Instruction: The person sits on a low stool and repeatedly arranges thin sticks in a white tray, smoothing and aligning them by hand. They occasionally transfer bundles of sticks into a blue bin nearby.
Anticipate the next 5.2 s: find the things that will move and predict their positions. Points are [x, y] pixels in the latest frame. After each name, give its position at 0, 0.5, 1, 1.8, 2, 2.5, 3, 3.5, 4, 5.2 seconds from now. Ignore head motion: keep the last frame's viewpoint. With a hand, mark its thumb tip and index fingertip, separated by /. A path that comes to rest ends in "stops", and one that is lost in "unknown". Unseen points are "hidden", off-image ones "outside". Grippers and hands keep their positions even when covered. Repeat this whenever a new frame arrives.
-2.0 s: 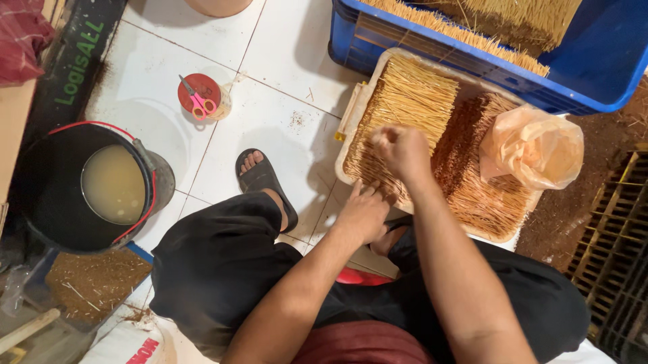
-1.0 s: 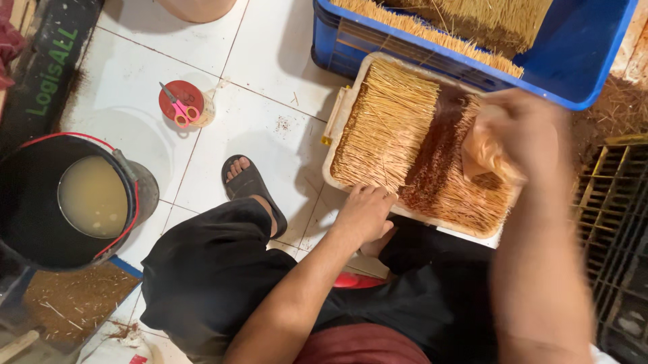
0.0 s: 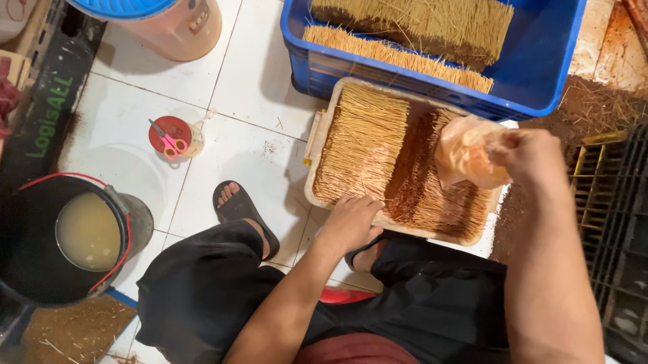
left hand: [380, 230]/[381, 204] [379, 228]/[379, 203] [382, 231]/[383, 202] [381, 233]/[378, 215] [381, 233]/[380, 210] [385, 231]/[387, 202] [384, 229]/[386, 208] [372, 221]/[371, 200] [379, 203]/[376, 182] [378, 196]/[378, 176]
right hand: [492, 151]/[496, 142] [404, 145]/[410, 139] [371, 163]/[375, 153] [360, 135]/[364, 126] [365, 126]/[368, 123] [398, 132]/[396, 127] [467, 143]/[466, 130] [464, 152]/[460, 150] [383, 132]/[389, 119] [382, 93]/[380, 101]

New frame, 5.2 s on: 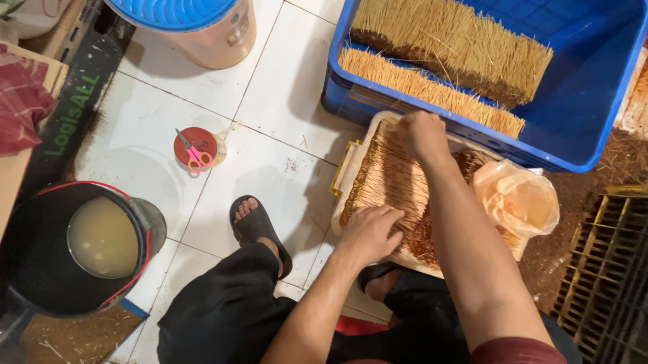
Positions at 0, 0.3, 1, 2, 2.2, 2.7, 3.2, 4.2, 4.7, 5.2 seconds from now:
pile of thin yellow sticks: [389, 174] [389, 174] [389, 174] [389, 174] [389, 174] [389, 174] [389, 174] [394, 191] stops
left hand: [402, 234]/[402, 212] [400, 236]/[400, 215] [401, 246]/[399, 221] [397, 249]/[397, 228] [399, 250]/[400, 228] [383, 176]/[374, 153] [382, 148]/[371, 132] [372, 170]/[363, 151] [368, 201]/[356, 180] [358, 209]/[349, 188]
right hand: [411, 123]/[407, 130] [431, 127]/[432, 131] [415, 196]/[416, 196] [516, 188]/[510, 178] [483, 186]/[480, 179] [475, 165]/[475, 163] [433, 144]/[422, 139] [442, 187]/[420, 183] [426, 196]/[399, 196] [421, 208]/[407, 218]

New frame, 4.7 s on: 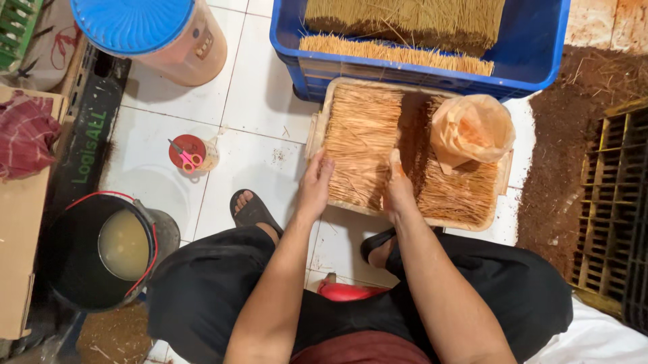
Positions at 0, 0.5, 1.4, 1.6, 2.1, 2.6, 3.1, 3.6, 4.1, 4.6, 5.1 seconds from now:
left hand: [330, 159]/[323, 146] [324, 169]/[318, 155] [323, 176]/[315, 162] [320, 176]/[313, 162] [322, 186]/[319, 181] [342, 221]/[340, 207] [340, 219]/[338, 204] [340, 219]/[338, 205] [340, 217]/[340, 202] [344, 219]/[342, 202] [354, 226]/[352, 208]
right hand: [399, 153]/[382, 162] [397, 165]/[394, 182] [377, 175]/[393, 169] [380, 174]/[401, 168] [344, 202]/[345, 193] [351, 200]/[348, 183] [352, 194]/[350, 177] [351, 204]/[352, 175] [352, 206]/[350, 177] [351, 196]/[346, 176] [352, 187]/[349, 174]

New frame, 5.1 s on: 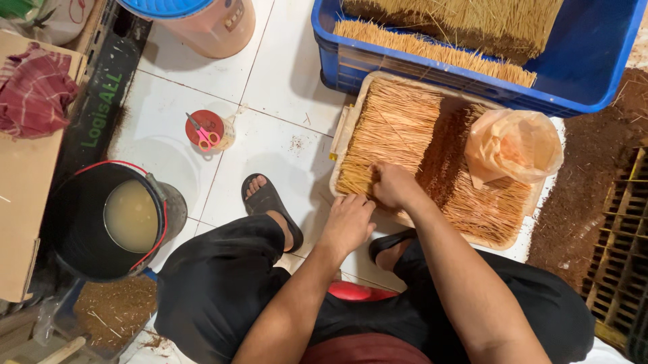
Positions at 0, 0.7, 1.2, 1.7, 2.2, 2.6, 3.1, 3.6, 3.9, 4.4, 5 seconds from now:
left hand: [374, 227]/[373, 209] [373, 228]/[371, 211] [375, 230]/[373, 210] [373, 231]/[375, 206] [376, 233]/[382, 215] [375, 234]/[378, 209] [375, 235]/[378, 211] [342, 166]/[334, 152] [346, 173]/[339, 153] [340, 165]/[335, 146] [353, 167]/[343, 144]
right hand: [375, 186]/[373, 172] [375, 198]/[370, 170] [374, 187]/[372, 171] [370, 190]/[374, 169] [376, 190]/[372, 176] [374, 192]/[370, 171] [381, 175]/[376, 172] [385, 190]/[380, 181] [387, 181]/[388, 181] [361, 211]/[360, 200] [427, 172]/[422, 169]

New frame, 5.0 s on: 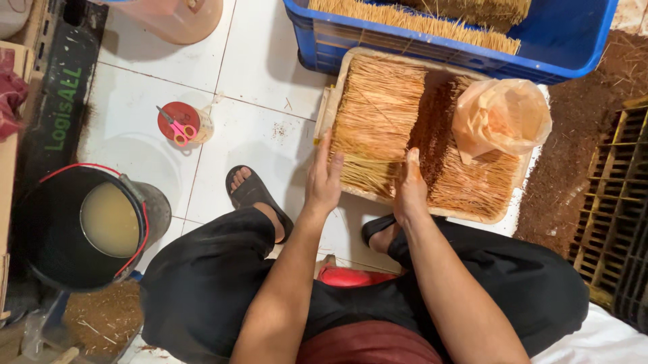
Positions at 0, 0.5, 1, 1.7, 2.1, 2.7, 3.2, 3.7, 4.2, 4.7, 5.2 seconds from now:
left hand: [339, 152]/[327, 129] [337, 151]/[322, 126] [334, 144]/[325, 119] [337, 147]/[327, 125] [332, 144]/[324, 124] [335, 145]/[327, 122] [335, 153]/[324, 130] [333, 159]/[322, 139] [321, 160]/[310, 145] [333, 164]/[319, 145] [327, 161]/[316, 143]
right hand: [416, 152]/[409, 149] [423, 151]/[418, 150] [405, 148]/[419, 146] [369, 153]/[367, 148] [361, 163]/[359, 155] [420, 149]/[420, 145] [424, 150]/[417, 150] [412, 158]/[409, 159] [406, 163]/[409, 160] [383, 175]/[397, 158] [361, 190]/[363, 174]

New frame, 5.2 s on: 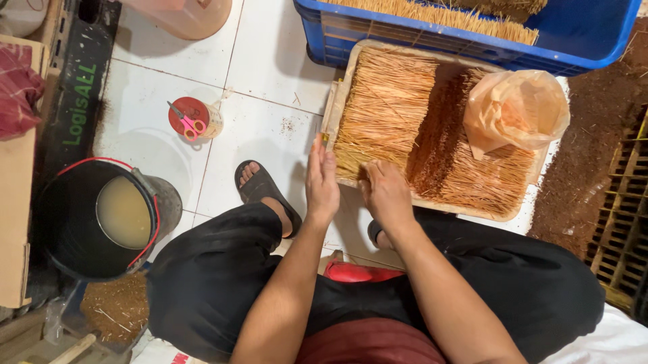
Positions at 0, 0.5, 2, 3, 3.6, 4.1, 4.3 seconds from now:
left hand: [328, 153]/[317, 135] [330, 146]/[317, 125] [344, 126]/[332, 105] [342, 123]/[329, 103] stops
right hand: [362, 182]/[364, 166] [364, 188]/[353, 177] [375, 140]/[379, 125] [366, 152]/[371, 127] [363, 155]/[371, 124] [373, 164]/[376, 132] [371, 161]/[371, 129]

